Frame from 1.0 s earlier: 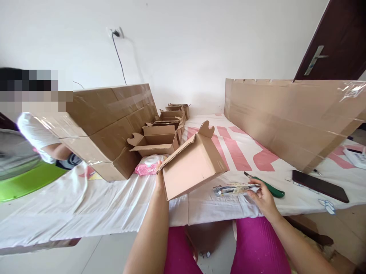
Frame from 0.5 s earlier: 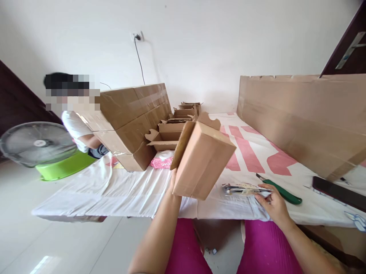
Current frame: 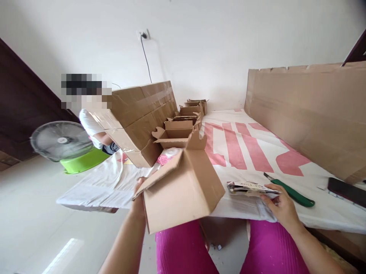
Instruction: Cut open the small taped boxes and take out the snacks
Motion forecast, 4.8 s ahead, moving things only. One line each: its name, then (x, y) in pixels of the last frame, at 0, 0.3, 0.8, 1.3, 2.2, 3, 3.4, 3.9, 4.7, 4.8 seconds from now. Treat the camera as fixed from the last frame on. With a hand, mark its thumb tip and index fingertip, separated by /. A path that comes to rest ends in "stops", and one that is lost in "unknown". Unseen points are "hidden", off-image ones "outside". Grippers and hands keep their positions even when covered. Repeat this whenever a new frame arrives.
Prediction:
small open cardboard box: (178, 171) (168, 174) (182, 191) (200, 206) (199, 190) (200, 189) (200, 188) (200, 187) (197, 182) (193, 182)
white Super Meal snack packets: (252, 190) (251, 192) (252, 195) (259, 198) stops
right hand: (263, 194)/(265, 186) (262, 195)/(265, 187) (262, 195)/(265, 187) (257, 215)/(267, 182) (233, 204)/(220, 202) (231, 205)/(222, 201) (230, 204)/(222, 201) (228, 207)/(222, 199) (227, 181)/(224, 176) (231, 183)/(228, 176)

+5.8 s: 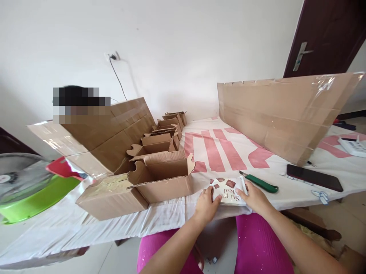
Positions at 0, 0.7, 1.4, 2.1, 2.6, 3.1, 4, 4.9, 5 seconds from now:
small open cardboard box: (163, 177) (163, 177) (163, 177) (163, 177) (163, 177) (163, 177) (170, 165) (174, 159) (173, 158)
white Super Meal snack packets: (228, 191) (216, 156) (215, 159) (220, 181) (166, 200) (166, 196) (172, 186) (175, 181) (175, 181)
left hand: (217, 194)/(213, 186) (208, 162)/(205, 158) (205, 160)/(205, 159) (219, 188)/(214, 180) (166, 209)/(164, 201) (163, 203)/(142, 199) (172, 192)/(158, 185) (174, 188)/(163, 182) (174, 188)/(163, 182)
right hand: (237, 187)/(240, 182) (222, 158)/(224, 153) (223, 153)/(222, 155) (224, 158)/(217, 161) (212, 167)/(206, 170) (206, 173)/(202, 174) (203, 177)/(199, 170) (198, 173)/(201, 160) (198, 172)/(201, 159)

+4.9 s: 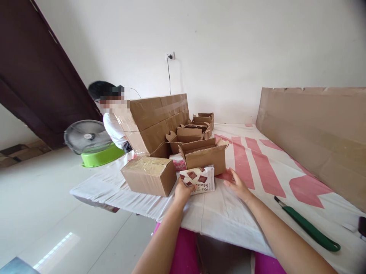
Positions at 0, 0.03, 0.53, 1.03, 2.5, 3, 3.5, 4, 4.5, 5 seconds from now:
small open cardboard box: (203, 158) (203, 157) (196, 162) (198, 162) (214, 165) (212, 163) (211, 162) (204, 158) (185, 150) (184, 149)
white Super Meal snack packets: (197, 180) (197, 179) (198, 184) (199, 186) (207, 213) (207, 213) (207, 213) (207, 213) (207, 213) (211, 211)
pink wet wipes pack: (178, 163) (178, 163) hidden hidden hidden hidden hidden hidden (203, 149) (203, 149)
right hand: (224, 181)/(228, 167) (223, 179)/(229, 166) (214, 170)/(213, 165) (217, 180)/(215, 165) (232, 176)/(226, 166) (230, 176)/(225, 165) (226, 176)/(227, 164) (222, 176)/(225, 165) (222, 178)/(222, 170) (223, 178)/(222, 174)

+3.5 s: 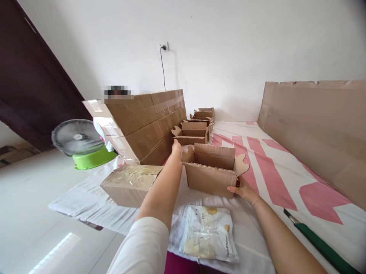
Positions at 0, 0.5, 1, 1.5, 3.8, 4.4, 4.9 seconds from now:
small open cardboard box: (210, 171) (200, 166) (179, 155) (178, 152) stops
white Super Meal snack packets: (208, 232) (208, 232) (208, 232) (211, 230) (175, 170) stops
small taped cardboard box: (130, 186) (130, 186) (130, 186) (130, 186) (135, 184) (140, 191) (145, 194)
left hand: (180, 131)/(180, 132) (220, 189)/(219, 176) (188, 162)/(187, 158) (230, 263)/(234, 219) (117, 189)/(107, 188) (126, 209)/(116, 197) (131, 218)/(123, 194)
right hand: (228, 187)/(229, 170) (224, 187)/(226, 171) (224, 188)/(223, 177) (225, 186)/(224, 181) (226, 186)/(225, 183) (228, 182)/(225, 179) (202, 230)/(199, 202)

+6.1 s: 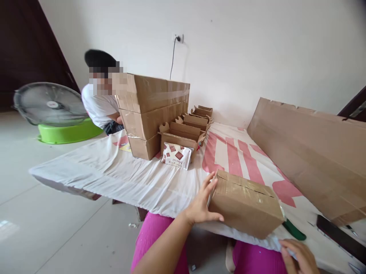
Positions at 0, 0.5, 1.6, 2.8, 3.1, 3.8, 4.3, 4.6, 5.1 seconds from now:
small taped cardboard box: (246, 204) (244, 201) (243, 200) (242, 199) (243, 199) (242, 199) (238, 199) (239, 207) (239, 200)
green utility knife: (293, 229) hidden (243, 182) (276, 189) (302, 203) (290, 234) stops
left hand: (224, 223)/(217, 180) (221, 209)/(222, 196) (219, 204)/(221, 193) (218, 203)/(221, 194) (218, 203)/(222, 193) (213, 202)/(222, 197) (203, 191)/(206, 190) (207, 191)/(206, 186) (215, 200)/(212, 180)

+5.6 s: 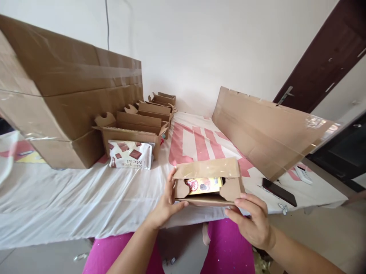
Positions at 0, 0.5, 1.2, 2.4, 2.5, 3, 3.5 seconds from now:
small taped cardboard box: (207, 183) (215, 193) (221, 196) (211, 196) (212, 192) (219, 191) (215, 190)
yellow snack box: (203, 186) (203, 186) (203, 186) (203, 186) (203, 186) (209, 191) (205, 194)
left hand: (188, 200)/(174, 168) (187, 194)/(179, 172) (193, 207)/(192, 204) (178, 193)/(171, 174) (173, 187)/(171, 185) (182, 188)/(179, 188) (187, 196)/(184, 192)
right hand: (234, 205)/(226, 211) (243, 208)/(241, 210) (244, 205)/(254, 196) (248, 196)/(251, 190) (246, 191)/(251, 182) (221, 191)/(218, 178) (216, 196)/(215, 189)

